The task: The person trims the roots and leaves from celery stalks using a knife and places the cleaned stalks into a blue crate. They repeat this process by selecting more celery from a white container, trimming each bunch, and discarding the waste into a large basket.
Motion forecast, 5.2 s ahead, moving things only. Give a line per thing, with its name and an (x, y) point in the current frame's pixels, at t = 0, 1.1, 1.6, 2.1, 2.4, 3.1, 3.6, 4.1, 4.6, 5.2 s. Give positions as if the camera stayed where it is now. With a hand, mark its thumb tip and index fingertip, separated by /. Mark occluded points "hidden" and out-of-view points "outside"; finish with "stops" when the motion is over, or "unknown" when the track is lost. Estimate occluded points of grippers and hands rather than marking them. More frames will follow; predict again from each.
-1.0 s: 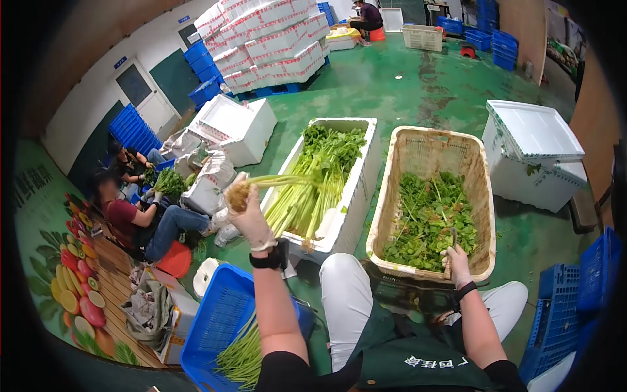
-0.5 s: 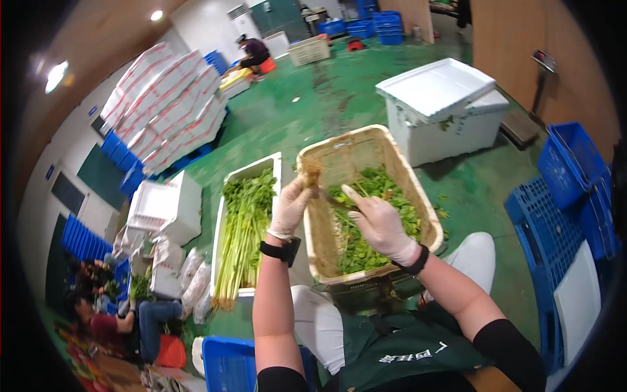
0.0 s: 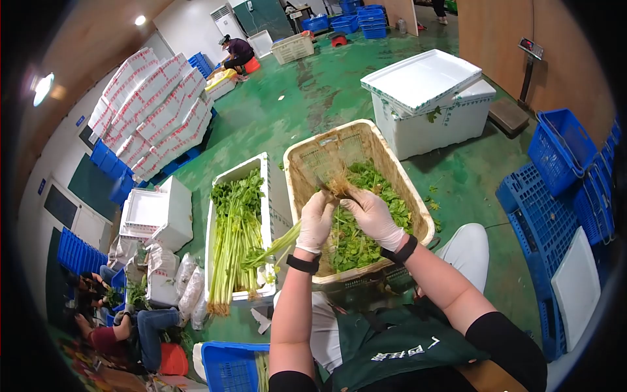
celery bunch: (285, 240) (299, 252) (330, 227) (337, 235) (346, 247) (351, 247) (353, 253) (352, 263) (347, 266) (344, 256)
small curved knife: (327, 189) (381, 252) (356, 229) hidden hidden hidden hidden hidden hidden hidden
left hand: (329, 203)/(332, 194) (309, 247)/(294, 239) (342, 250)/(344, 237) (350, 261)/(333, 238) (353, 271)/(337, 248) (355, 289)/(341, 261) (358, 305)/(344, 279) (360, 309)/(347, 283) (356, 306)/(343, 283) (351, 302)/(348, 298)
right hand: (345, 202)/(343, 188) (368, 259)/(367, 258) (361, 224)/(347, 223) (358, 225)/(351, 211) (355, 213)/(348, 192) (367, 192)/(364, 185) (382, 173)/(385, 164) (372, 192)/(370, 195) (383, 185)/(380, 181) (388, 181)/(388, 175)

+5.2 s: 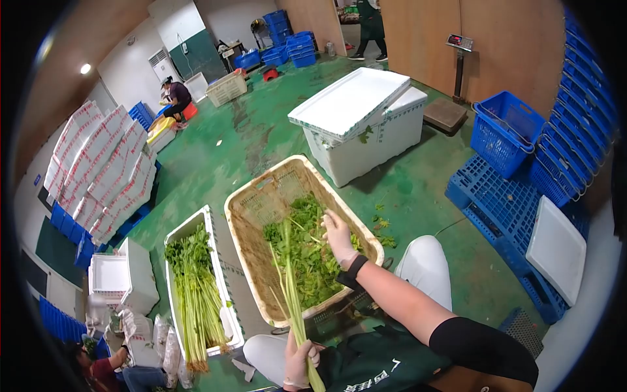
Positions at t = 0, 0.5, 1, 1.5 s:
small curved knife: hidden (308, 234) (315, 230) (294, 258)
left hand: (311, 343)/(308, 339) (306, 336)/(304, 322) (296, 334)/(298, 319) (316, 336)/(311, 319)
right hand: (321, 219)/(321, 212) (293, 241)/(296, 245) (305, 235)/(307, 242) (283, 268)/(283, 267)

